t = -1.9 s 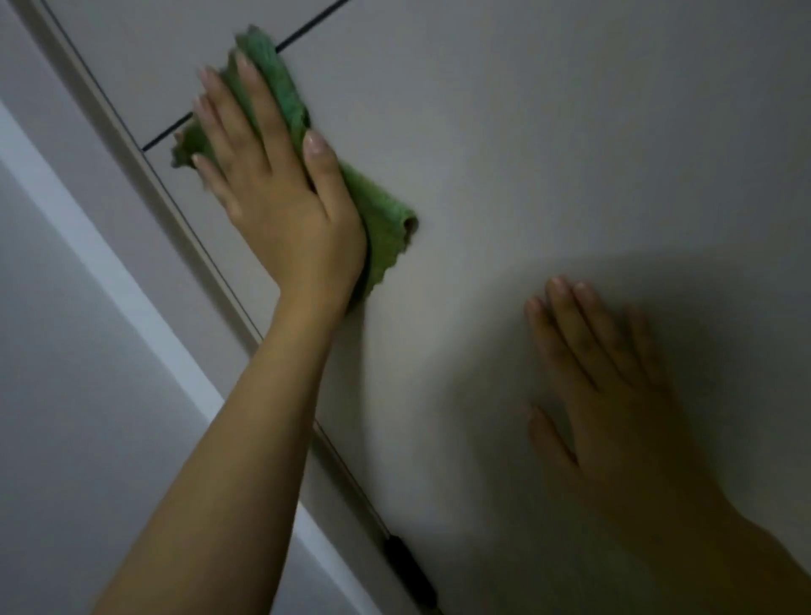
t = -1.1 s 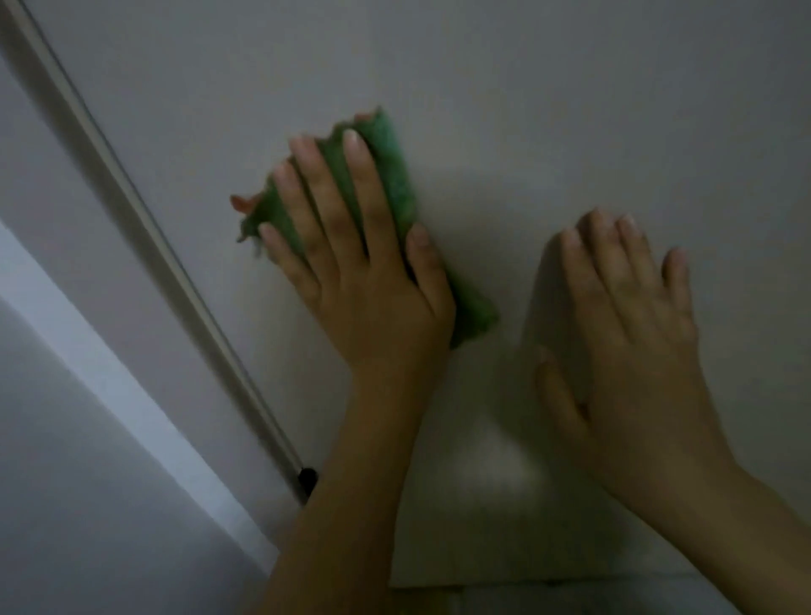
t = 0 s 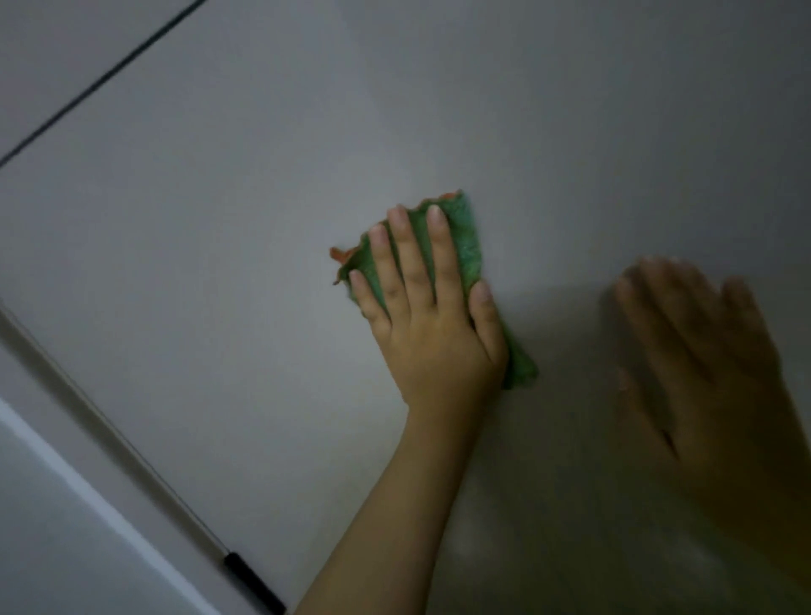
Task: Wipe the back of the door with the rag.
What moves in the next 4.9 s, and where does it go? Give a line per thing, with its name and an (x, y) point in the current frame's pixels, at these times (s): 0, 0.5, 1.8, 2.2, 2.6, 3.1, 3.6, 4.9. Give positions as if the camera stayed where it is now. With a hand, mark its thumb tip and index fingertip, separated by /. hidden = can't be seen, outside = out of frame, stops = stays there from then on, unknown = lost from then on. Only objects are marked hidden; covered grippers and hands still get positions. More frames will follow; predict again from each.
green rag with orange edge: (433, 292) (576, 376) outside outside outside outside outside outside
left hand: (471, 276)/(421, 216) (605, 368)/(603, 302) outside outside outside outside outside outside
right hand: (632, 344)/(643, 258) (743, 266)/(767, 180) outside outside outside outside outside outside

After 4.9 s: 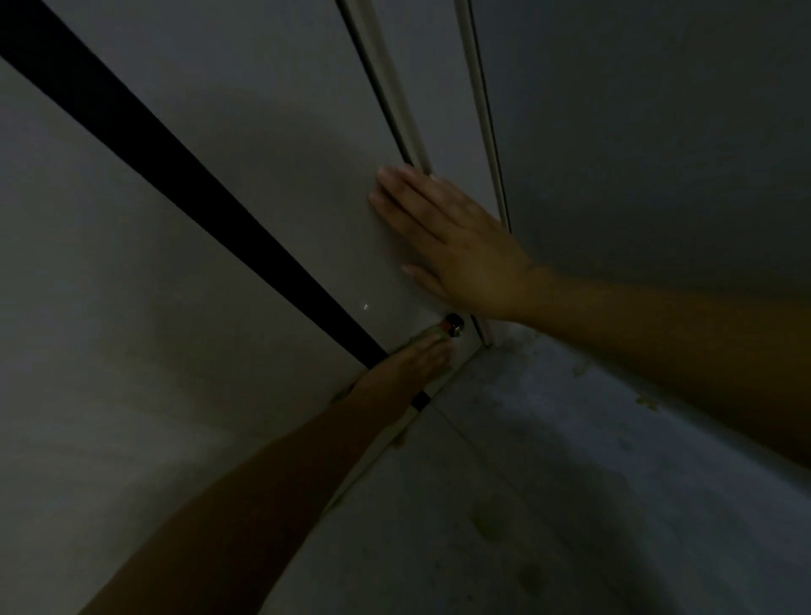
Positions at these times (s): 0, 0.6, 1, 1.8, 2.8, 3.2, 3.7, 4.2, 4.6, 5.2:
green rag with orange edge: (408, 368) (403, 389) (399, 402) (207, 368) outside (149, 245) outside outside outside outside
right hand: (399, 252)/(380, 184) (411, 250)/(381, 185) (407, 272)/(384, 212) (301, 284)/(270, 190) (203, 279)/(172, 165) (281, 243)/(273, 149) (202, 308)/(176, 203) (115, 348)/(66, 243) outside unknown

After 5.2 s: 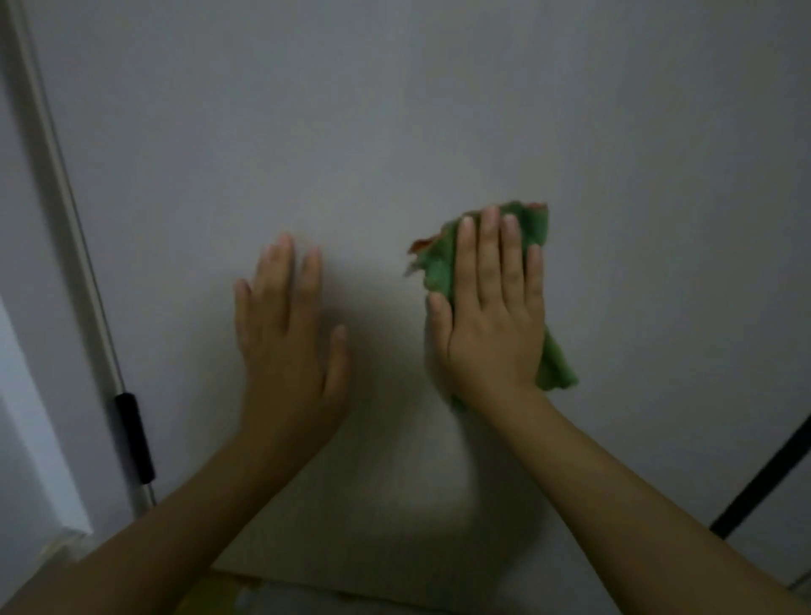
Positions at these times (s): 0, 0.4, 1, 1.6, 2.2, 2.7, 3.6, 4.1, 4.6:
green rag with orange edge: (494, 298) (486, 313) (373, 294) (274, 310) (234, 362) (277, 453) (280, 509) (304, 531) (330, 555)
left hand: (339, 320)/(310, 249) (315, 326)/(292, 261) (204, 362)/(156, 321) (139, 436)/(103, 388) (144, 455)/(100, 412) (147, 458)/(103, 427) (150, 462)/(91, 438) unknown
right hand: (438, 284)/(478, 216) (437, 317)/(424, 254) (329, 307)/(297, 253) (237, 332)/(194, 283) (209, 396)/(159, 361) (261, 493)/(208, 491) (248, 537)/(255, 545) unknown

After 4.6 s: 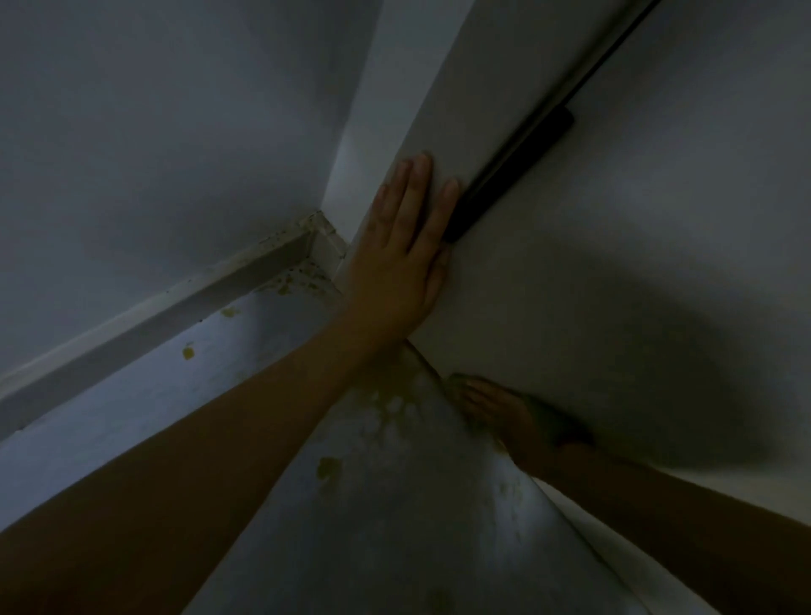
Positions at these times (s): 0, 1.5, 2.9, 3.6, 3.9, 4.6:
green rag with orange edge: (517, 416) (691, 415) (543, 454) (723, 496) (774, 506) outside
left hand: (443, 236)/(445, 173) (457, 326)/(456, 258) (528, 401)/(471, 326) (576, 404)/(496, 330) (574, 403)/(494, 330) (623, 394)/(522, 328)
right hand: (510, 440)/(448, 436) (645, 402)/(631, 339) (511, 479)/(473, 438) (670, 471)/(674, 424) unknown

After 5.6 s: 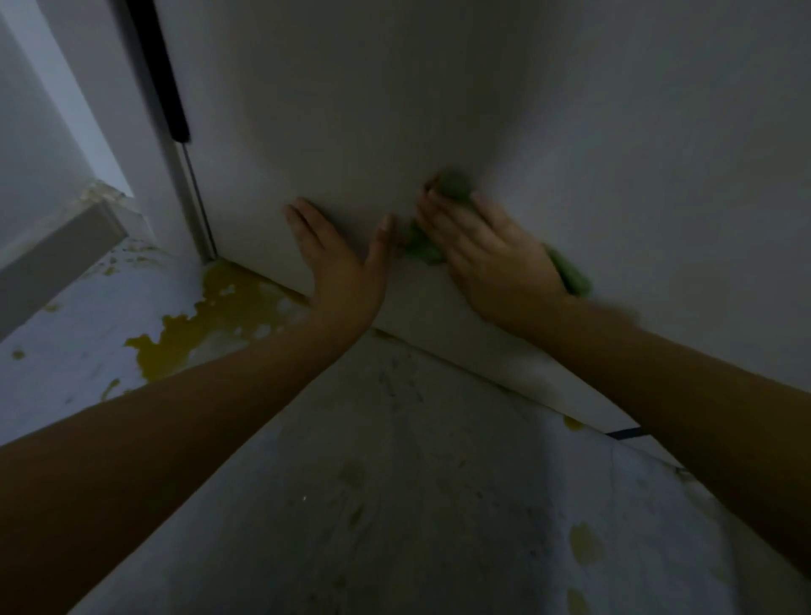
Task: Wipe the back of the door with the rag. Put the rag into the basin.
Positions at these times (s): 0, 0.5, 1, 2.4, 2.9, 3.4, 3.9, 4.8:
green rag with orange edge: (488, 241) (511, 313) (528, 364) (612, 385) (621, 407) (629, 425) (713, 456) (684, 604)

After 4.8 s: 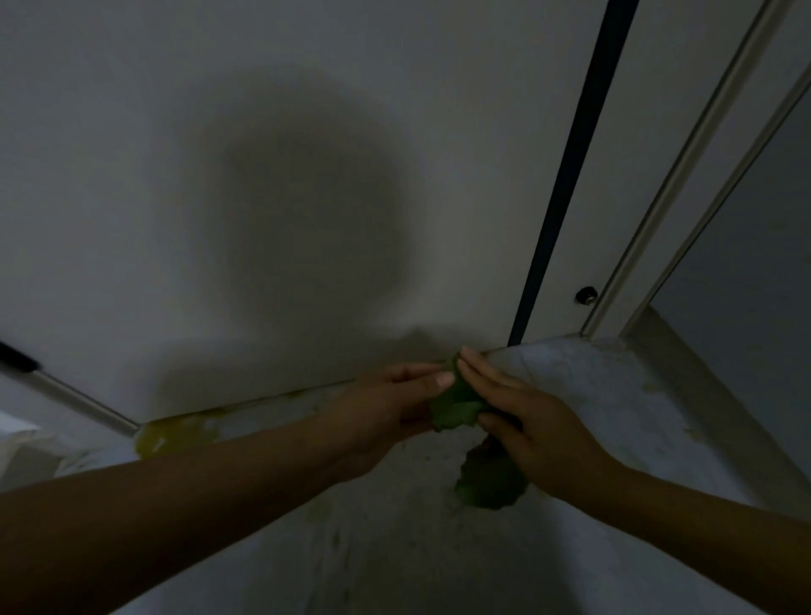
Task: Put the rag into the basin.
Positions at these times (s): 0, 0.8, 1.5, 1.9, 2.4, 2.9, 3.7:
green rag with orange edge: (482, 431) (339, 324) hidden hidden hidden hidden hidden
left hand: (449, 379)/(458, 376) (323, 306)/(342, 323) unknown
right hand: (473, 417)/(460, 352) (376, 282)/(368, 269) unknown

